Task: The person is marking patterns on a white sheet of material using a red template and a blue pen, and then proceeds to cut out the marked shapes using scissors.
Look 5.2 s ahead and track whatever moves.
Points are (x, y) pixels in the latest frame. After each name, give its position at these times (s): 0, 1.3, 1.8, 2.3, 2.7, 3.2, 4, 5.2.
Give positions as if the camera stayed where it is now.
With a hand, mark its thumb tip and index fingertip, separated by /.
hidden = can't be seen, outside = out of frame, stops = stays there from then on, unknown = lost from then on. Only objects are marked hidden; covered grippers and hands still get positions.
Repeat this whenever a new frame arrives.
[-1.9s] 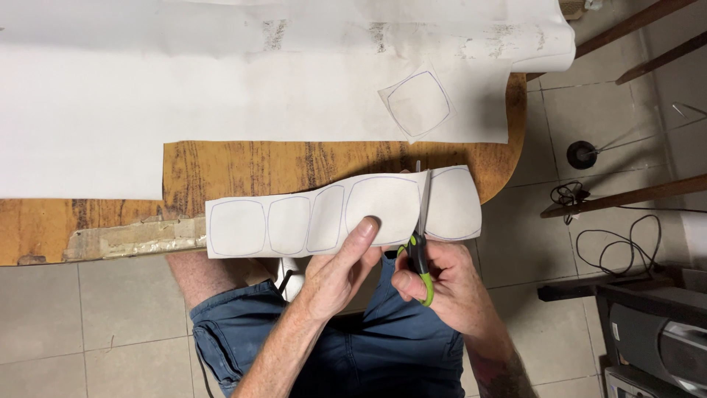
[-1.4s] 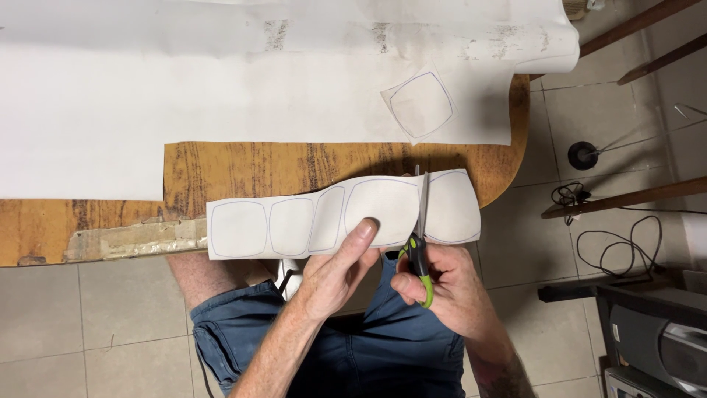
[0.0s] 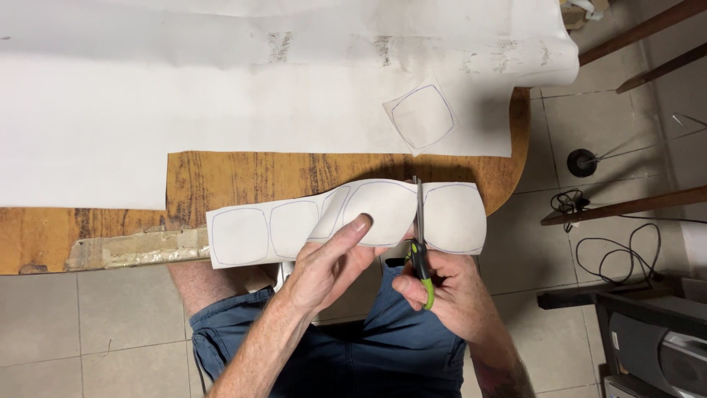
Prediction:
green and black scissors: (419, 249) (422, 219) (421, 219) (420, 209) (428, 199) (489, 167) (356, 312) (367, 310)
white strip with blue outlines: (345, 222) (341, 206) (342, 205) (340, 200) (298, 185) (324, 193) (254, 193) (289, 210)
left hand: (366, 220)/(405, 212) (367, 207)/(403, 212) (370, 207)/(406, 211) (370, 197)/(405, 204) (358, 173)/(380, 175) (311, 202)/(349, 197) (241, 219)/(219, 170) (282, 244)/(271, 189)
right hand: (394, 279)/(412, 298) (395, 250)/(413, 275) (394, 249)/(407, 268) (396, 244)/(408, 267) (406, 236)/(399, 234) (426, 201)/(434, 189) (332, 348)/(339, 335) (338, 357)/(342, 332)

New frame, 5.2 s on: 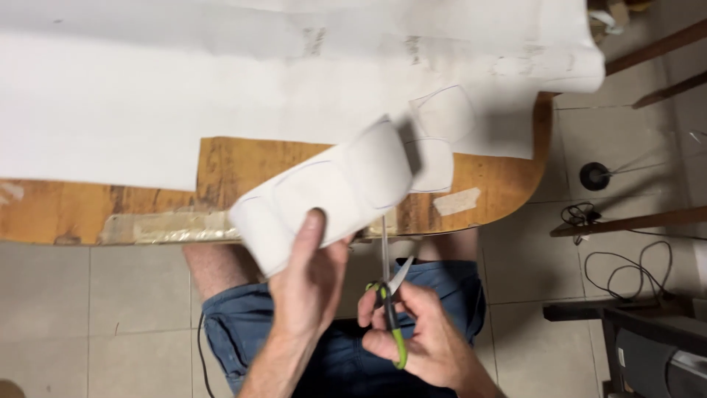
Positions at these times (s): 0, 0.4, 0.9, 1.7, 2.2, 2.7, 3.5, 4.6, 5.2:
green and black scissors: (387, 295) (387, 271) (391, 268) (391, 266) (392, 265) (393, 265) (393, 266) (403, 269) (406, 269)
white strip with blue outlines: (321, 192) (347, 217) (354, 218) (358, 216) (358, 215) (357, 214) (357, 217) (367, 236) (374, 236)
left hand: (315, 222)/(303, 172) (337, 234)/(338, 201) (345, 238)/(349, 220) (342, 235)/(347, 203) (341, 236)/(342, 194) (339, 234)/(347, 182) (336, 235)/(347, 181) (348, 256)/(370, 193) (356, 258)/(371, 227)
right hand: (358, 338)/(361, 316) (356, 313)/(367, 299) (361, 312)/(373, 298) (362, 307)/(373, 300) (361, 303)/(372, 298) (361, 301)/(376, 300) (363, 302)/(382, 306) (371, 309)/(381, 306) (375, 306)/(383, 301)

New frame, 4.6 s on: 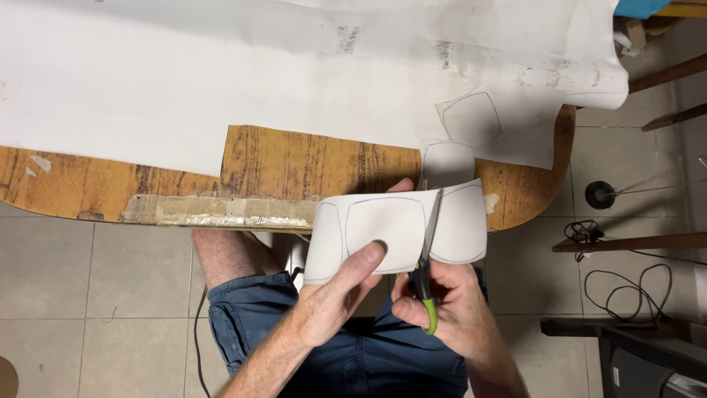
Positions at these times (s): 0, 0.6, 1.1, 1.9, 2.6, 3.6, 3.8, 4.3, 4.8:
green and black scissors: (422, 268) (425, 267) (424, 264) (422, 255) (422, 244) (435, 226) (436, 224) (441, 207) (493, 188)
white strip with blue outlines: (394, 231) (397, 233) (397, 230) (393, 224) (392, 208) (400, 198) (398, 201) (354, 172) (355, 196)
left hand: (377, 248)/(397, 189) (379, 253)/(394, 224) (379, 246)/(402, 203) (373, 239)/(387, 207) (377, 216)/(394, 193) (388, 209)/(407, 209) (386, 210)/(401, 213) (376, 176)/(391, 153) (355, 201)/(370, 177)
right hand: (390, 304)/(397, 302) (394, 301)/(399, 298) (395, 296)/(400, 297) (394, 289)/(403, 293) (394, 275)/(406, 281) (407, 256)/(417, 270) (407, 253)/(419, 270) (415, 234)/(405, 245) (442, 211)/(450, 231)

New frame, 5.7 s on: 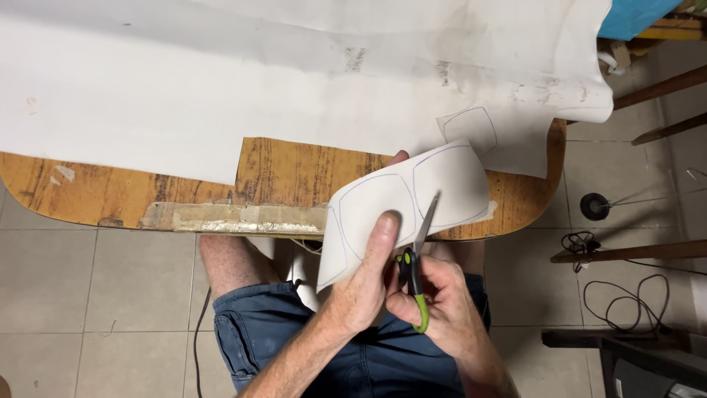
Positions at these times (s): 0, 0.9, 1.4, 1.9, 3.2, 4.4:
white strip with blue outlines: (400, 206) (406, 201) (405, 199) (405, 201) (400, 203) (402, 221)
left hand: (388, 217)/(395, 162) (392, 210)/(401, 160) (391, 210)/(402, 159) (392, 211)/(405, 160) (388, 209)/(404, 163) (404, 236)/(397, 272)
right hand: (386, 298)/(394, 296) (388, 292)/(394, 293) (388, 290)/(394, 294) (386, 291)/(392, 292) (386, 290)/(401, 300) (397, 283)/(407, 291)

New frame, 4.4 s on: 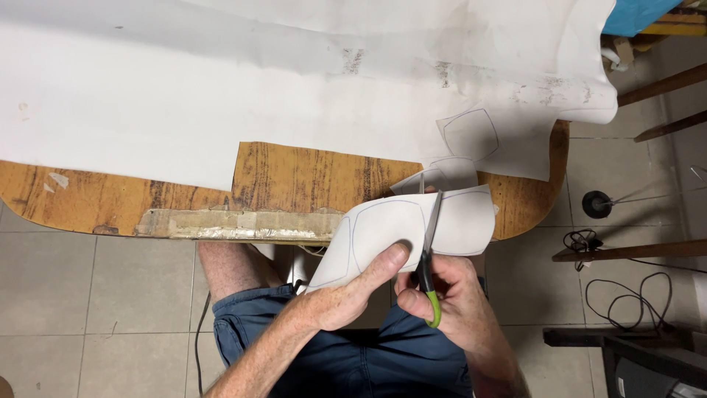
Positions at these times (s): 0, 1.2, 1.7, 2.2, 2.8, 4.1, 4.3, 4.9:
green and black scissors: (425, 263) (423, 259) (421, 259) (423, 256) (422, 239) (458, 220) (469, 219) (390, 300)
white strip with blue outlines: (401, 230) (403, 231) (400, 231) (400, 226) (395, 214) (364, 231) (371, 244) (373, 220)
left hand: (403, 246)/(396, 282) (392, 243)/(409, 210) (387, 242)/(402, 213) (393, 237)/(415, 198) (396, 227)/(411, 202) (345, 244)/(363, 217) (338, 244)/(364, 221) (342, 226)/(367, 215)
right hand: (397, 293)/(406, 299) (395, 294)/(403, 301) (394, 294)/(404, 298) (396, 290)/(408, 298) (394, 273)/(410, 290) (414, 250)/(422, 259) (426, 253)/(437, 262) (361, 336)/(372, 338)

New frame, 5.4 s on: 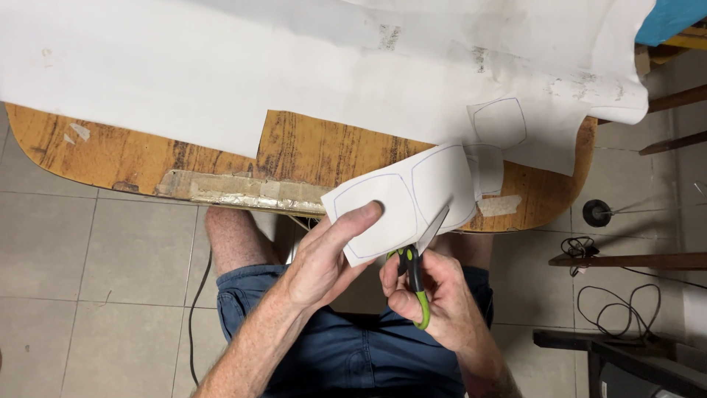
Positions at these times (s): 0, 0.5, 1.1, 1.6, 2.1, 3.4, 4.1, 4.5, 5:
white strip with blue outlines: (401, 201) (399, 199) (402, 198) (402, 198) (404, 198) (401, 201) (408, 221) stops
left hand: (374, 210)/(394, 198) (374, 207)/(394, 193) (377, 204)/(396, 194) (376, 205)/(397, 192) (378, 205)/(400, 191) (374, 206)/(394, 200) (384, 235)/(403, 219) stops
right hand: (383, 290)/(386, 285) (381, 287)/(385, 283) (382, 286)/(390, 286) (381, 288)/(388, 289) (382, 285)/(388, 289) (385, 288)/(393, 295) (391, 294)/(402, 301) (395, 294)/(401, 294) (397, 293)/(402, 294)

